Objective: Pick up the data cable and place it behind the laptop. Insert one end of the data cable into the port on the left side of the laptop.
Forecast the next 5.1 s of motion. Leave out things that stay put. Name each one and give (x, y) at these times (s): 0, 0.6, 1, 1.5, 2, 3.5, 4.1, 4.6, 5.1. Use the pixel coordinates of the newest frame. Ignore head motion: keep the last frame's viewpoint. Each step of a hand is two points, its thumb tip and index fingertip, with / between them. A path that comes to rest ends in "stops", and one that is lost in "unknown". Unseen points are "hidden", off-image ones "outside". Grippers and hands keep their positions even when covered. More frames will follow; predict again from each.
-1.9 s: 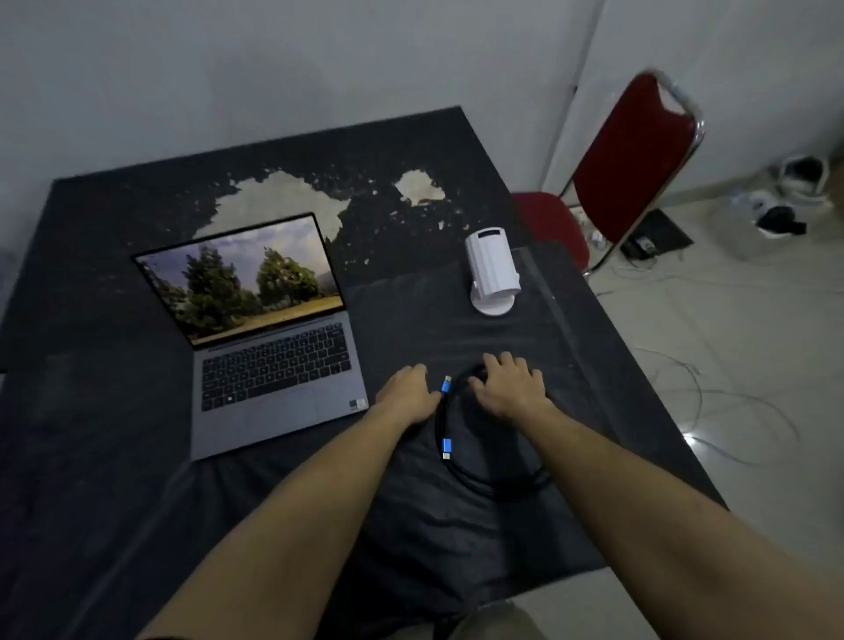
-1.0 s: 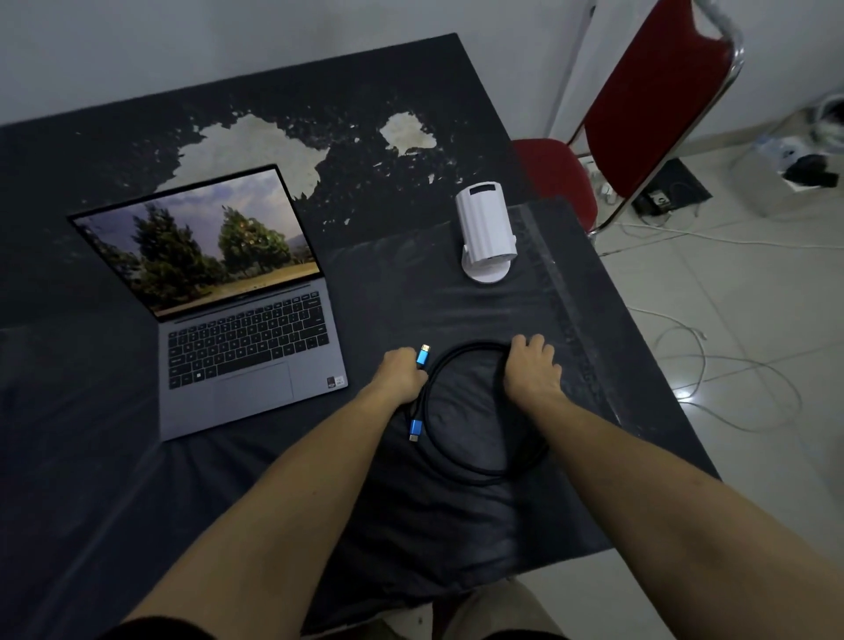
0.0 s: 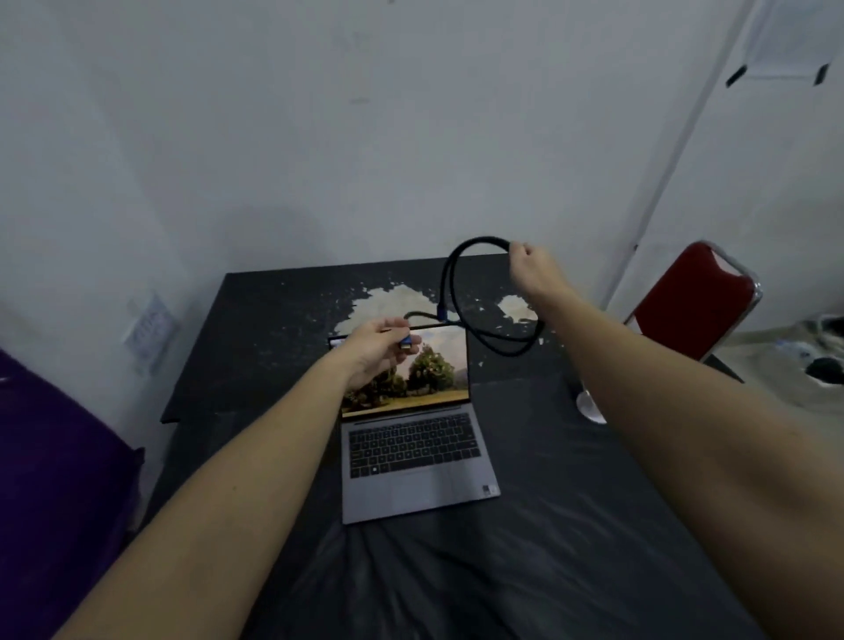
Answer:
black cable with blue plugs: (481, 335) (379, 275) (358, 317) (338, 326) (296, 359) (291, 387) stops
left hand: (404, 331)/(408, 328) (311, 288)/(316, 277) (309, 319)/(311, 313) (294, 350)/(296, 344) (303, 398)/(294, 404) (320, 458)/(321, 448) (324, 454)/(323, 446) stops
right hand: (516, 246)/(507, 268) (417, 240)/(414, 246) (395, 294)/(395, 300) (386, 297)/(389, 292) (394, 354)/(389, 349) (472, 443)/(481, 426) stops

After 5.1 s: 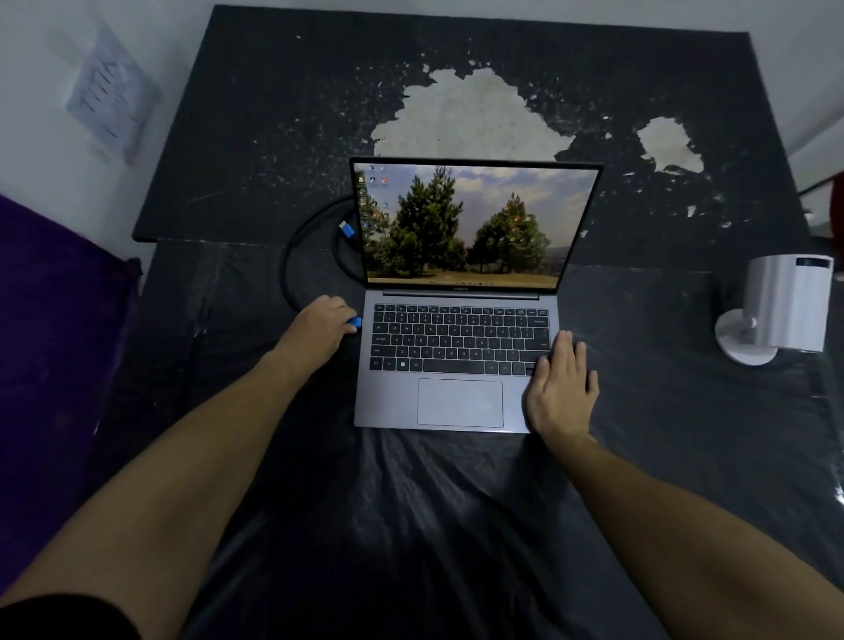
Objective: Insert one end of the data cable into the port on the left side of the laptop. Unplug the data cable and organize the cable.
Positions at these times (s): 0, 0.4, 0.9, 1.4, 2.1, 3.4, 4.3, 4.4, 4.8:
black cable with blue plugs: (299, 235) (299, 234) (317, 214) (336, 242) (372, 124) (677, 34) (672, 253) (649, 267) (647, 347)
left hand: (347, 327)/(348, 316) (347, 331)/(348, 319) (335, 258)/(336, 250) (345, 163)/(352, 164) (366, 133)/(371, 139) outside/(559, 2) (665, 296)/(685, 300) (659, 308)/(679, 307) (653, 431)/(663, 432)
right hand: (550, 359)/(565, 335) (550, 359)/(564, 335) (474, 257)/(477, 220) (375, 106)/(377, 104) (387, 127)/(390, 83) (696, 115)/(687, 151) (756, 289)/(752, 313) (754, 343)/(750, 373) (805, 423)/(805, 434)

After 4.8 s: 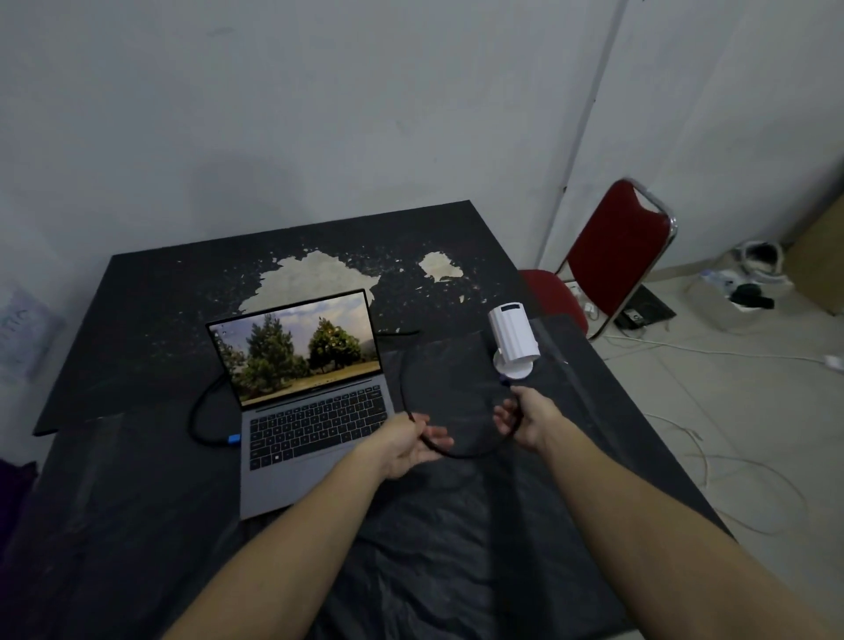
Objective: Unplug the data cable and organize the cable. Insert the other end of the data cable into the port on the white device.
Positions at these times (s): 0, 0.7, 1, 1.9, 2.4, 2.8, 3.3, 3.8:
black cable with blue plugs: (402, 376) (486, 441) (499, 457) (484, 455) (484, 455) (485, 459) (485, 467) (486, 475)
left hand: (423, 425)/(433, 425) (514, 355)/(508, 372) (533, 327)/(495, 331) (528, 316)/(503, 332) (531, 316)/(494, 328) (530, 319)/(493, 330) stops
right hand: (506, 391)/(503, 396) (559, 365)/(554, 374) (541, 373)/(538, 381) (530, 358)/(525, 364) (530, 359)/(527, 367) (530, 361)/(527, 373) (527, 369)/(526, 378) (532, 370)/(525, 369)

